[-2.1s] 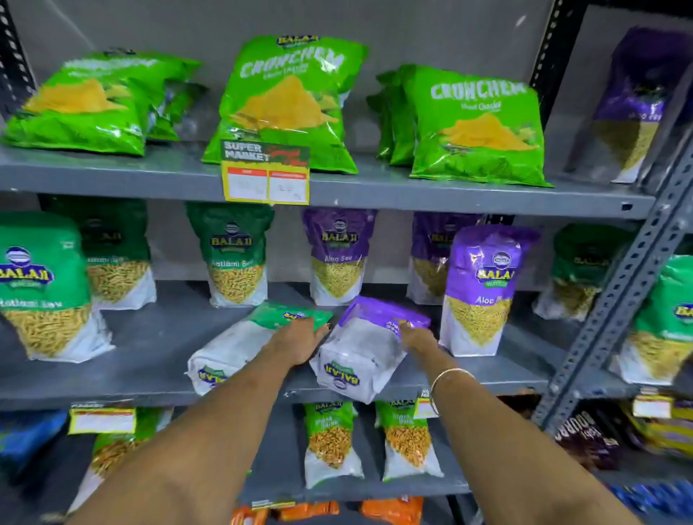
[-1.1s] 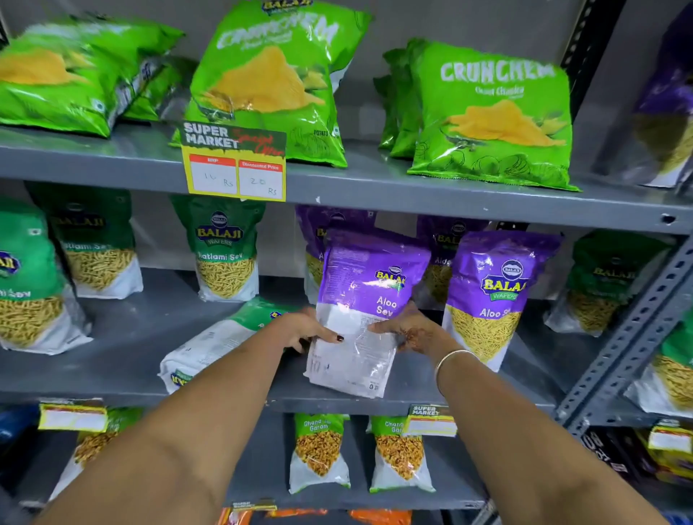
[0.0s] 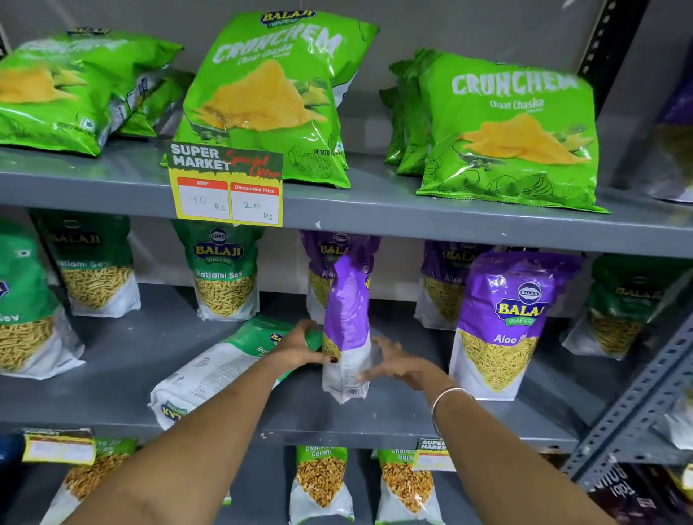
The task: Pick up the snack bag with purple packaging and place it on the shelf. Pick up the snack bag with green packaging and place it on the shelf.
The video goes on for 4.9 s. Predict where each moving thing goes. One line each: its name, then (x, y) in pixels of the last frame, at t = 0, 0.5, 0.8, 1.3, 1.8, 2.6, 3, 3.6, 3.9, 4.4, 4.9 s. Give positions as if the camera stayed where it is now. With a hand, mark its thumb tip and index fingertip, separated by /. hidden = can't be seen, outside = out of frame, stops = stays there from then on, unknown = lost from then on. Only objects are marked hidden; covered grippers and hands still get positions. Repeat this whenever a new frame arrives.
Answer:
purple Aloo Sev snack bag: (348, 323) (361, 318) (357, 312) (357, 310) (365, 311) stops
green Ratlami Sev snack bag: (227, 368) (227, 368) (227, 368) (227, 368) (232, 379) (229, 338) (212, 303) (205, 313) (199, 310) (214, 306) (204, 302)
left hand: (333, 363)/(322, 330) (332, 354)/(320, 324) (343, 353)/(319, 329) (331, 351)/(310, 329) (205, 351)/(196, 361) (197, 352)/(190, 346) (183, 349)/(171, 328) (169, 348)/(172, 324) (184, 353)/(185, 317) (180, 341)/(175, 304) (183, 338)/(175, 317)
right hand: (352, 378)/(360, 345) (371, 376)/(370, 344) (381, 362)/(380, 333) (374, 362)/(373, 344) (294, 371)/(310, 376) (226, 362)/(240, 354) (220, 346)/(246, 318) (208, 363)/(234, 331) (174, 375)/(222, 335) (216, 364)/(232, 328) (209, 354)/(228, 324)

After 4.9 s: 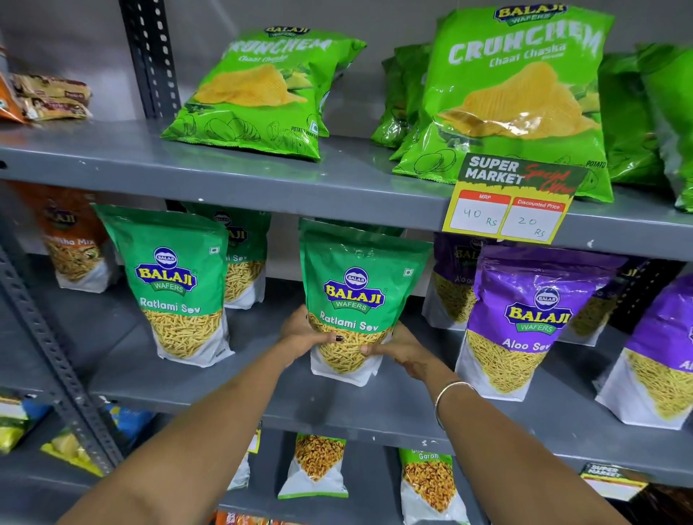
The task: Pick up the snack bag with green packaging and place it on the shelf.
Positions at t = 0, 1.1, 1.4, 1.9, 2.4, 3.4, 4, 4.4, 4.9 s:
green Ratlami Sev snack bag: (355, 303) (366, 301) (366, 301) (366, 301) (366, 301) (366, 301) (355, 298) (357, 304) (356, 324)
green Ratlami Sev snack bag: (173, 286) (173, 286) (180, 285) (178, 296) (175, 308) (165, 312) stops
left hand: (338, 339)/(320, 315) (171, 355)/(159, 357) (162, 338)/(149, 308) (160, 356)/(161, 336) (151, 370)/(149, 347) (131, 363)/(112, 318) (332, 356)/(316, 328) (332, 367)/(315, 346) (330, 386)/(311, 362)
right hand: (364, 357)/(369, 326) (259, 357)/(271, 365) (189, 347)/(239, 321) (184, 355)/(225, 330) (180, 369)/(218, 339) (226, 385)/(277, 363) (358, 353)/(378, 333) (361, 370)/(366, 338) (358, 387)/(373, 358)

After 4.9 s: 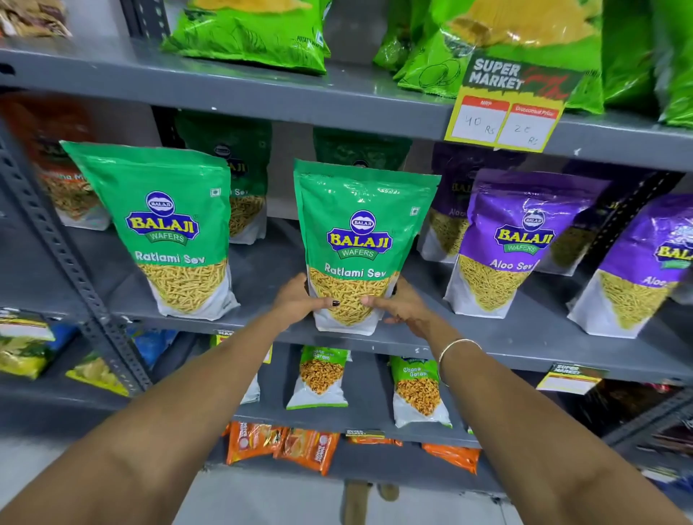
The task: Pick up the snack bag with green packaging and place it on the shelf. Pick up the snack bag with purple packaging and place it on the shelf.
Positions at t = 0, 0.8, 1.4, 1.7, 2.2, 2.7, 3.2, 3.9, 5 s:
purple Aloo Sev snack bag: (511, 245) (511, 245) (506, 248) (498, 244) (506, 256) (515, 271) stops
purple Aloo Sev snack bag: (639, 268) (639, 268) (639, 268) (639, 268) (639, 268) (639, 268) (639, 268) (637, 265) (619, 280)
left hand: (334, 303)/(316, 285) (335, 304)/(317, 283) (438, 307)/(425, 266) (498, 293)/(451, 264) (500, 308)/(467, 281) (500, 322)/(469, 296) (500, 320)/(463, 295) (610, 344)/(594, 301) (657, 330)/(621, 313)
right hand: (361, 300)/(373, 278) (360, 302)/(375, 280) (479, 298)/(507, 295) (505, 288)/(518, 275) (516, 307)/(513, 292) (526, 318)/(522, 306) (525, 316)/(523, 304) (651, 314)/(671, 306) (678, 329)/(667, 311)

